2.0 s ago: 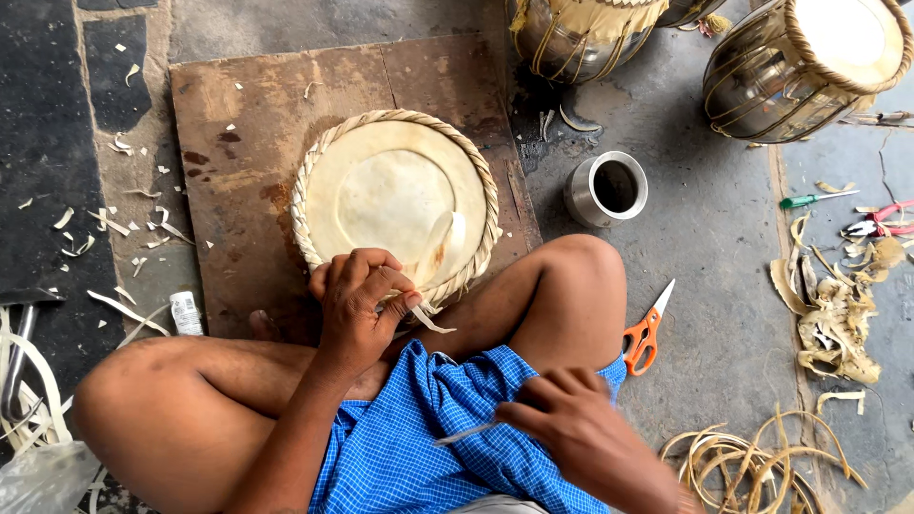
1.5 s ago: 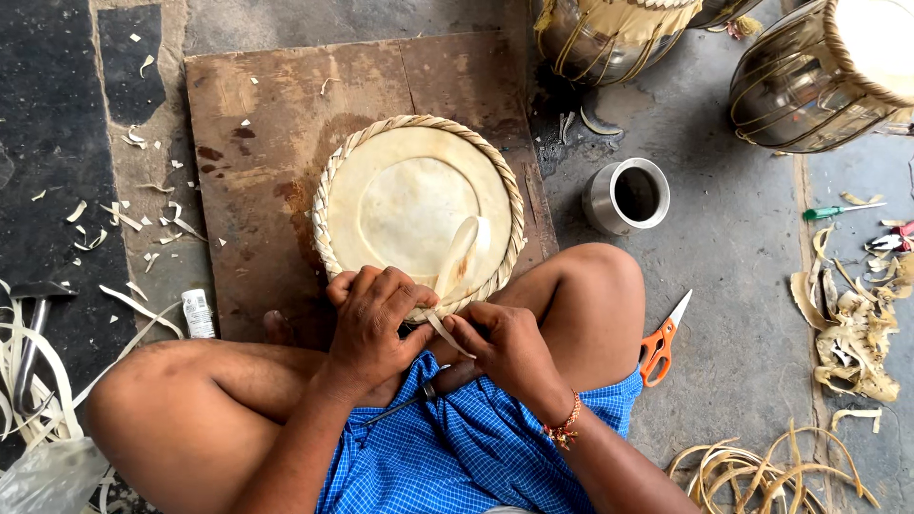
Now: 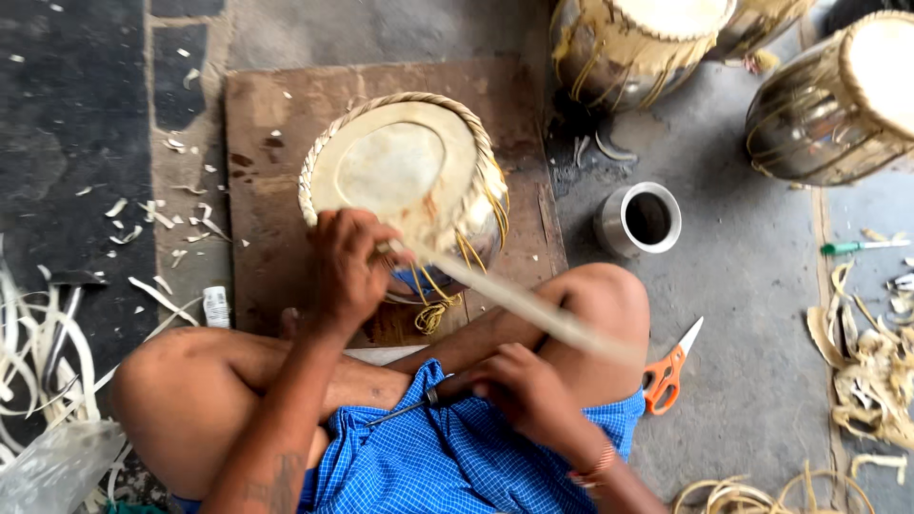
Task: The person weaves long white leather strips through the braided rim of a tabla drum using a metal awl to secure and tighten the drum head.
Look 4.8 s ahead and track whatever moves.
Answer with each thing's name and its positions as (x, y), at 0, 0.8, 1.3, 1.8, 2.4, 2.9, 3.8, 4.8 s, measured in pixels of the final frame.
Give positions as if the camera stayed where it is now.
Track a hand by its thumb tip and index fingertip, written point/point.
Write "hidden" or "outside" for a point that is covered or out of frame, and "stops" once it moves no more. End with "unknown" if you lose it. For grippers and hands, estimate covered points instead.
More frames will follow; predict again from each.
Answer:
tabla drum with braided rim: (407, 193) (393, 232) (392, 215) (397, 216) (399, 237) (413, 243) (407, 251) (408, 251)
metal awl with dark wooden handle: (437, 394) (475, 268) (489, 249) (469, 254) (459, 314) (472, 342) stops
white leather lacing strip: (514, 300) (368, 129) (383, 108) (400, 84) (401, 142) (435, 229) (416, 226) (407, 215)
left hand: (404, 250)/(393, 232) (408, 169)/(390, 186) (408, 174)/(400, 172) (408, 171)/(407, 173) (428, 244)/(424, 230) (441, 291)/(453, 279) (439, 292)/(431, 286) (445, 292)/(434, 289)
right hand: (483, 388)/(478, 380) (483, 301)/(483, 249) (497, 273)/(495, 229) (475, 276)/(475, 242) (452, 349)/(457, 291) (474, 300)/(469, 302) (472, 289)/(465, 276) (467, 292)/(465, 272)

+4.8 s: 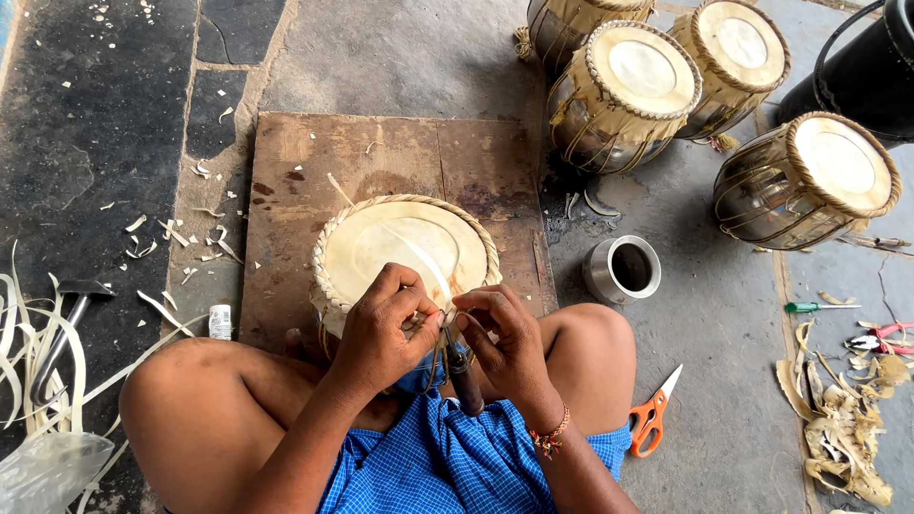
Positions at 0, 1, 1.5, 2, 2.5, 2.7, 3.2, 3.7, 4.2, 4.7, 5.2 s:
tabla drum with braided rim: (406, 278) (380, 275) (379, 281) (413, 278) (406, 275) (407, 270) (415, 272) (411, 274) (407, 262) (402, 248) (402, 242)
metal awl with dark wooden handle: (460, 366) (413, 329) (438, 427) (446, 424) (446, 424) (446, 424) (446, 424) (449, 428) (492, 322) (481, 305) (453, 298)
white leather lacing strip: (407, 246) (340, 206) (342, 235) (406, 231) (407, 244) (405, 233) (412, 239) (424, 182) (412, 180) (404, 161) (404, 162)
left hand: (438, 318)/(428, 315) (366, 259)/(360, 256) (371, 287)/(361, 268) (436, 321)/(439, 300) (435, 322)/(437, 299) (435, 323)/(439, 302) (438, 327)/(435, 306) (444, 286)/(427, 252) (421, 255)/(413, 237) (420, 243)/(409, 229) (431, 240)/(405, 221)
right hand: (458, 320)/(457, 301) (420, 350)/(401, 307) (460, 439)/(433, 426) (445, 341)/(458, 332) (445, 334)/(457, 327) (448, 345)/(460, 343) (447, 341)/(462, 338) (474, 428)/(462, 399) (496, 359)/(499, 312) (486, 336)/(487, 294) (463, 320)/(457, 291)

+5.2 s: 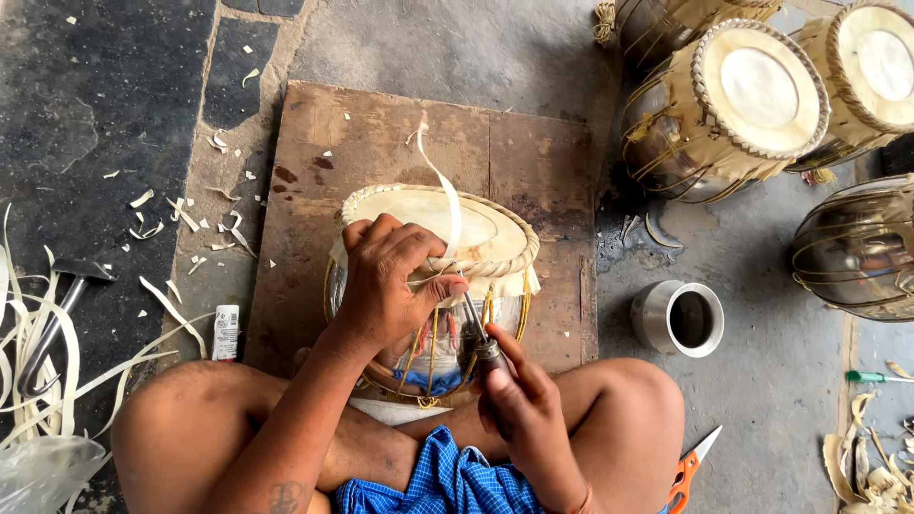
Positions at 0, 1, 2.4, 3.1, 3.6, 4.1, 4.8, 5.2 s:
tabla drum with braided rim: (434, 283) (433, 343) (447, 347) (442, 344) (443, 342) (460, 319) (451, 322) (449, 329)
metal awl with dark wooden handle: (486, 350) (480, 477) (482, 470) (482, 470) (482, 470) (506, 439) outside (488, 508)
white leather lacing strip: (446, 186) (562, 235) (443, 345) (438, 334) (427, 341) (492, 247) (484, 357) (485, 407)
left hand: (469, 285)/(439, 257) (461, 390)/(473, 389) (463, 393)/(456, 388) (468, 395)/(453, 392) (471, 402)/(454, 399) (489, 340)/(479, 319) (478, 358)/(472, 337) (456, 309)/(445, 286)
right hand: (494, 374)/(487, 330) (513, 381)/(464, 399) (500, 385)/(512, 357) (493, 376)/(499, 348) (484, 389)/(491, 381) (490, 447)/(477, 384) (490, 504)/(495, 491) (505, 495)/(514, 486)

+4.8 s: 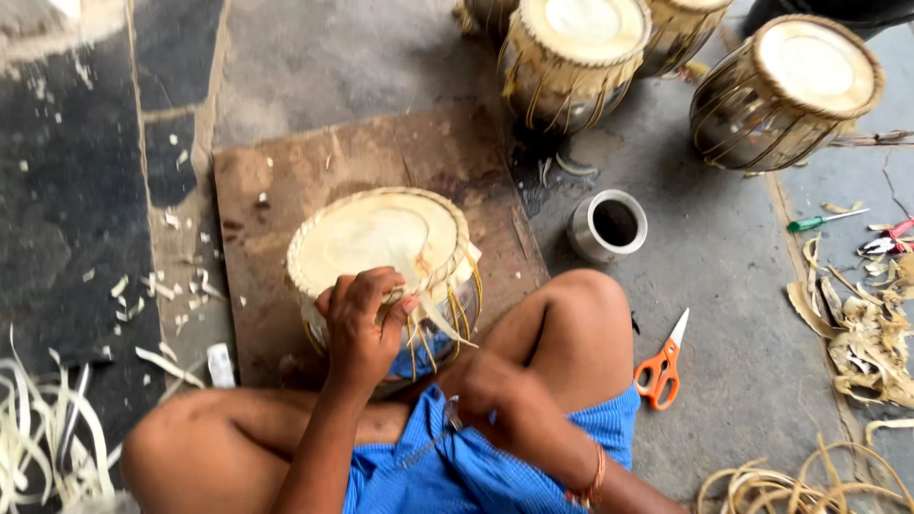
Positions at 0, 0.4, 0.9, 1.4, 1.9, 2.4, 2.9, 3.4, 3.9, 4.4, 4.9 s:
tabla drum with braided rim: (384, 276) (388, 284) (388, 271) (404, 270) (408, 242) (404, 252) (399, 252) (407, 262) (400, 251) (404, 259) (407, 265)
metal awl with dark wooden handle: (454, 420) (467, 423) (467, 423) (461, 421) (580, 368) (643, 256) (640, 216) (427, 229) (378, 221) (387, 264) (417, 279)
white leather lacing strip: (421, 297) (448, 347) (457, 311) (474, 325) (475, 390) stops
left hand: (417, 299)/(404, 282) (389, 267)/(372, 250) (413, 290)/(409, 282) (430, 268)/(420, 250) (432, 296)/(425, 277) (422, 322)/(415, 302) (414, 319)/(407, 303) (413, 309)/(408, 286) (393, 288)/(387, 259) (391, 293)/(388, 274) (356, 319)/(347, 308)
right hand: (458, 410)/(459, 399) (486, 415)/(493, 407) (447, 319)/(452, 314) (491, 411)/(483, 398) (603, 411)/(581, 349) (635, 254)/(646, 240) (723, 163)/(702, 161) (461, 170)/(470, 160) (390, 150)/(375, 156) (412, 172)/(412, 208) (455, 242)/(457, 209)

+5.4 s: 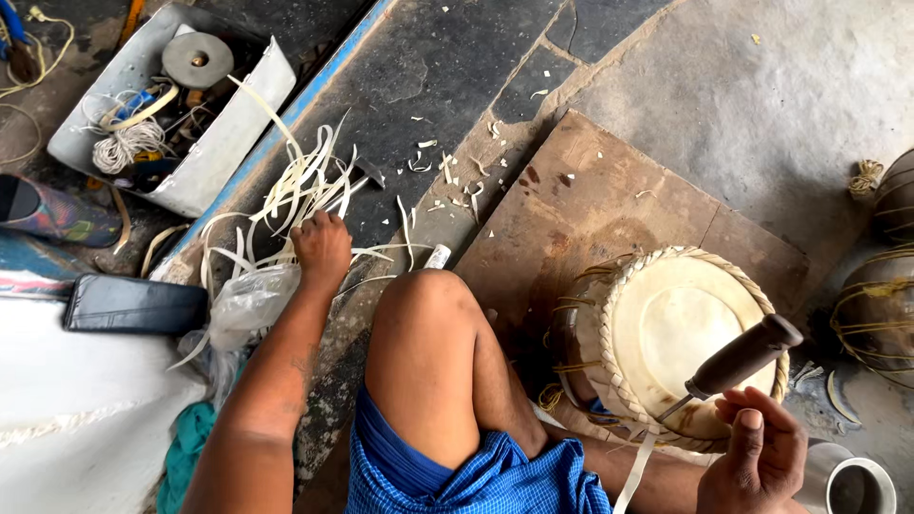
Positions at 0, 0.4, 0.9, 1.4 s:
white leather strip: (317, 193) (308, 133) (557, 439) outside
left hand: (342, 234)/(329, 224) (303, 191)/(304, 187) (568, 440)/(570, 424) (627, 447)/(631, 433)
right hand: (754, 413)/(750, 402) (788, 432)/(779, 428) (548, 491)/(539, 483) outside

